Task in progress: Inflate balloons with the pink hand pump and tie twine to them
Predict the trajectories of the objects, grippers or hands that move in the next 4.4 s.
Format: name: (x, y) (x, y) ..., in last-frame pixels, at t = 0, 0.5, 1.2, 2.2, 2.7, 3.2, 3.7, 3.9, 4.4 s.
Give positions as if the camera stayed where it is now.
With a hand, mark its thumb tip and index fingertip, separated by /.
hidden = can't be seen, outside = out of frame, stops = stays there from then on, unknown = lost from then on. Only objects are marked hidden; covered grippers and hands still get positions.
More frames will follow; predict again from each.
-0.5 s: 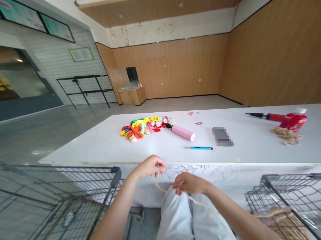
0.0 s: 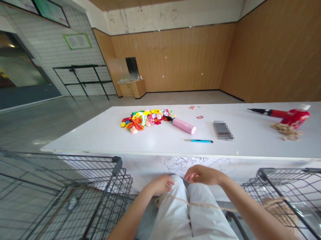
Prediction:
pink hand pump: (183, 125) (183, 125) (179, 125) (183, 119) (183, 118) (186, 117) (182, 118) (181, 120) (178, 123)
pink printed balloon: hidden hidden hidden (159, 116) (171, 120) (175, 119) (172, 119) (163, 117) (149, 117)
long strand of twine: (190, 203) (185, 197) hidden hidden hidden hidden hidden hidden hidden
left hand: (172, 191)/(176, 187) (163, 133)/(164, 133) (148, 120)/(150, 121) (156, 111)/(155, 111) (165, 116)/(163, 117) (167, 114)/(168, 120) (171, 117)/(172, 118) (163, 115)/(163, 116) (149, 116)/(149, 115)
right hand: (192, 182)/(185, 181) (188, 130)/(185, 131) (181, 122)/(181, 122) (178, 119)/(180, 120) (180, 118)/(178, 119) (183, 116)/(178, 116) (179, 118)/(176, 117) (178, 119)/(176, 119) (180, 127)/(180, 123)

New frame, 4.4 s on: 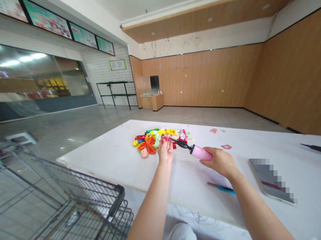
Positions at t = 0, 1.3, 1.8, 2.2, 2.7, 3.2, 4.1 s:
pink hand pump: (201, 153) (199, 155) (198, 153) (198, 154) (197, 153) (197, 153) (198, 164)
pink printed balloon: (165, 140) (166, 140) (170, 139) stops
left hand: (166, 138)/(165, 137) (168, 138)/(167, 139) (174, 137)/(172, 138) (177, 138)/(175, 138) (175, 137)/(175, 137) (176, 137)/(177, 137) (175, 137)/(175, 134)
right hand: (203, 160)/(202, 153) (202, 162)/(202, 154) (202, 161)/(202, 154) (200, 162)/(203, 158) (199, 161)/(201, 157) (197, 161)/(199, 158) (196, 166)/(196, 165)

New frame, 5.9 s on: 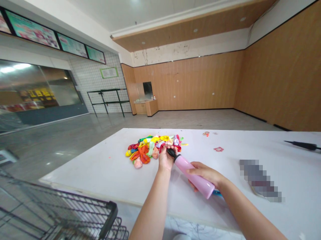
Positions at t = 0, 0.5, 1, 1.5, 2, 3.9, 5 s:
pink hand pump: (191, 173) (188, 174) (207, 183) (207, 181) (208, 187) (190, 180) (183, 170)
pink printed balloon: (164, 147) (156, 147) (155, 145) (157, 149) (152, 139) (158, 143) (157, 143)
left hand: (167, 144)/(166, 147) (161, 143)/(161, 147) (163, 145)/(163, 148) (163, 144)/(163, 147) (160, 143)/(160, 146) (165, 147)/(164, 149) (167, 146)/(166, 147)
right hand: (186, 171)/(186, 170) (189, 185)/(187, 178) (213, 196)/(212, 192) (212, 193)/(209, 177) (212, 199)/(213, 196) (194, 187)/(197, 183) (184, 176)/(188, 174)

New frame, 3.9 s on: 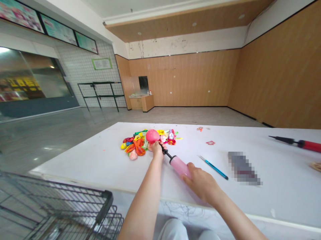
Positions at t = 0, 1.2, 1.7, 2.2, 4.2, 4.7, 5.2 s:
pink hand pump: (182, 169) (176, 161) (187, 173) (175, 161) (176, 164) (185, 172) (181, 169)
right hand: (185, 176)/(189, 173) (177, 166)/(180, 165) (189, 177)/(187, 173) (176, 165)/(177, 165) (178, 173)/(182, 167) (188, 179)/(190, 173) (184, 177)/(186, 171)

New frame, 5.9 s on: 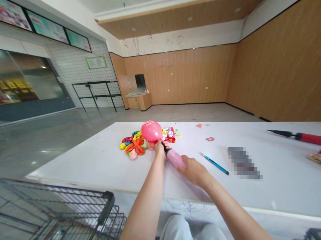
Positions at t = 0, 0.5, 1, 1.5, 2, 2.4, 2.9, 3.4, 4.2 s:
pink hand pump: (177, 161) (188, 170) (179, 164) (183, 164) (185, 167) (187, 168) (178, 162) (178, 160) (186, 166)
pink printed balloon: (151, 131) (148, 130) (148, 130) (148, 129) (149, 129) (147, 128) (149, 129) (148, 127) (146, 126)
right hand: (178, 166)/(182, 163) (192, 176)/(193, 172) (183, 169)/(186, 167) (188, 169)/(192, 168) (191, 175)/(194, 172) (193, 176)/(194, 172) (183, 170)/(186, 166) (183, 168)/(184, 162) (192, 174)/(193, 164)

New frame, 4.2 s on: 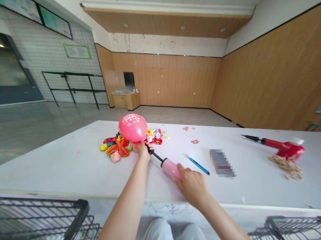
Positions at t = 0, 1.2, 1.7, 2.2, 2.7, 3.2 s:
pink hand pump: (172, 169) (157, 160) (177, 176) (159, 163) (170, 170) (162, 170)
right hand: (178, 177)/(179, 167) (161, 170)/(163, 156) (184, 185)/(181, 170) (164, 174)/(166, 159) (176, 179)/(175, 166) (157, 169)/(159, 166)

